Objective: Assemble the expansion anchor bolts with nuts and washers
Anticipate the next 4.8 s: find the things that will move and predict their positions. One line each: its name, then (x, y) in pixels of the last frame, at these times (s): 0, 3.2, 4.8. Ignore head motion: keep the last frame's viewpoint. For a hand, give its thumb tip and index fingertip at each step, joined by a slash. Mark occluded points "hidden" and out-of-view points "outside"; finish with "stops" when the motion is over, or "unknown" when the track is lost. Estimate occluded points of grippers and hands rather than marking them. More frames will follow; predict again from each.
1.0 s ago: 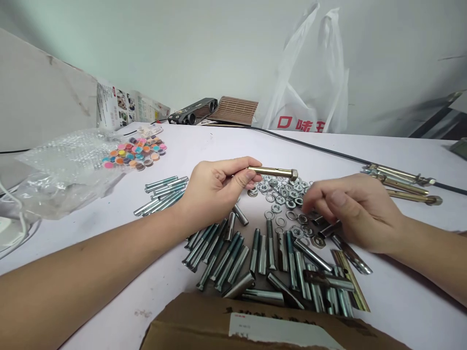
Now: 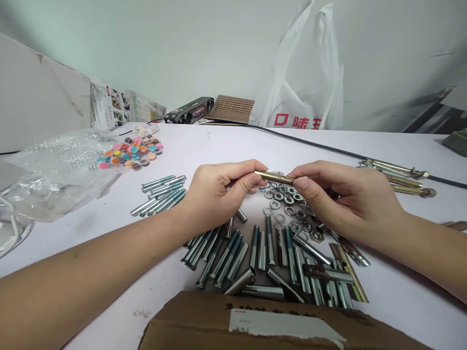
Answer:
left hand: (262, 178)/(268, 177) (270, 170)/(268, 165) (284, 158)/(252, 179)
right hand: (299, 187)/(297, 190) (390, 183)/(424, 174) (300, 157)/(307, 182)

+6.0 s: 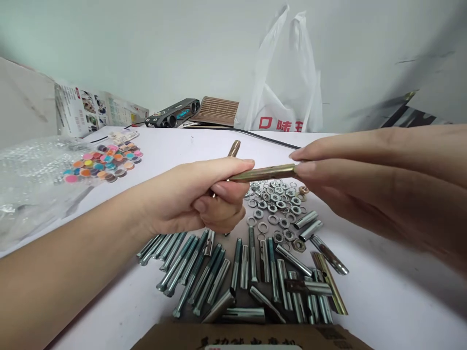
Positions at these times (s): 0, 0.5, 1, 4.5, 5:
brass threaded bolt: (231, 156) (230, 158) (225, 160) (237, 191) (238, 191)
brass sleeved anchor bolt: (263, 173) (265, 181) (244, 189) (270, 190) (269, 188)
left hand: (257, 159)/(213, 194) (259, 164)/(222, 200) (249, 172)/(193, 192) (265, 204)/(267, 218) (264, 204)/(266, 224)

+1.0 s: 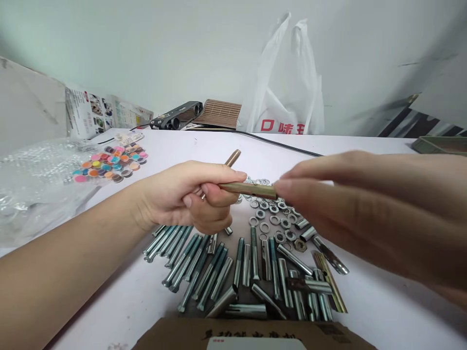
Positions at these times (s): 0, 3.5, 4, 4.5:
brass threaded bolt: (230, 162) (241, 192) (241, 191) (248, 199)
brass sleeved anchor bolt: (248, 190) (273, 191) (271, 189) (276, 198)
flat metal washer: hidden (307, 200) (308, 199) (309, 165)
left hand: (253, 174)/(200, 191) (268, 204)/(270, 218) (266, 205)/(269, 223) (273, 212)/(272, 238)
right hand: (288, 206)/(281, 185) (306, 200)/(318, 207) (307, 199)/(310, 206) (307, 167)/(321, 193)

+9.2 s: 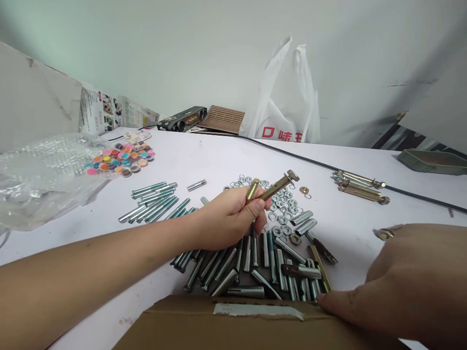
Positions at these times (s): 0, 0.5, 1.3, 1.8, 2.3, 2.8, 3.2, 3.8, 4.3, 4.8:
brass threaded bolt: (251, 193) (250, 191) (255, 199) (255, 203) (257, 211) (258, 209) (260, 209) (261, 215) (255, 227) (253, 207)
brass sleeved anchor bolt: (274, 189) (273, 187) (274, 188) (268, 192) (275, 197) (272, 195) (273, 195) (275, 200) (372, 166) hidden
flat metal washer: (289, 178) (288, 178) (289, 182) (284, 189) (292, 197) (290, 194) (291, 195) hidden hidden hidden
brass hex nut: (293, 175) (292, 174) (292, 180) (288, 189) (295, 196) (293, 193) (294, 195) hidden hidden hidden
left hand: (267, 201)/(265, 221) (267, 200)/(264, 219) (258, 200)/(257, 215) (244, 205)/(249, 210) (242, 206)/(252, 208) (244, 206)/(251, 209) (242, 206)/(248, 212) (247, 204)/(254, 210) (263, 212)/(269, 191) (246, 209)/(252, 195)

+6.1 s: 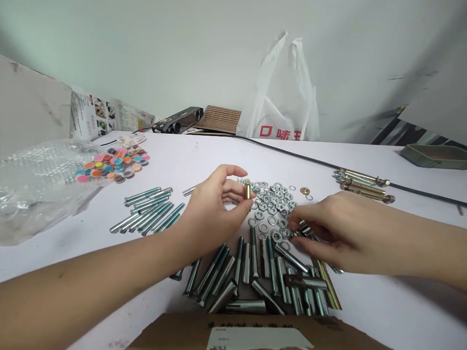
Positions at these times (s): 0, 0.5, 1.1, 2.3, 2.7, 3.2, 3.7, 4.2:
brass threaded bolt: (247, 192) (247, 196) (246, 199) (247, 194) (249, 200) stops
brass expansion sleeve: (329, 284) (301, 238) (262, 175) (246, 202) (246, 206) stops
left hand: (255, 201)/(247, 181) (251, 207)/(250, 207) (248, 210)/(247, 212) (229, 199)/(242, 189) (235, 202)/(233, 204) (240, 200)/(233, 213) (231, 199)/(224, 210) (239, 211)/(236, 213)

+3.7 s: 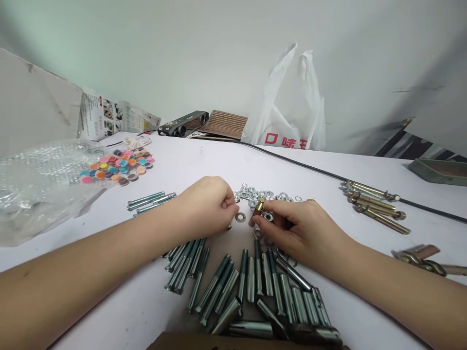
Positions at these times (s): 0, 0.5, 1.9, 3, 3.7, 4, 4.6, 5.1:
brass threaded bolt: (258, 209) (256, 211) (257, 211) (266, 217) (249, 208) (249, 205) (251, 207) (254, 210)
brass expansion sleeve: (255, 215) (255, 216) (255, 218) (258, 218) (245, 210) (244, 208) (245, 212) (245, 215)
silver flat washer: (240, 217) (240, 219) (262, 199) (264, 217) (250, 208) (250, 204) (253, 206) (257, 207)
dull metal hex nut: (304, 250) (304, 250) (304, 250) (304, 250) (304, 250) (301, 242) (259, 208) (260, 208)
left hand: (237, 208)/(228, 219) (244, 221)/(241, 223) (268, 201)/(253, 219) (264, 231)/(263, 229) (264, 229)/(258, 226) (263, 225)/(254, 225) (261, 223)/(251, 229) (259, 220)/(244, 235)
right hand: (259, 222)/(260, 226) (258, 221)/(262, 228) (261, 223)/(264, 229) (282, 218)/(292, 229) (304, 254)/(312, 243) (304, 248)/(318, 247) (269, 208)/(263, 202) (260, 217)/(266, 211)

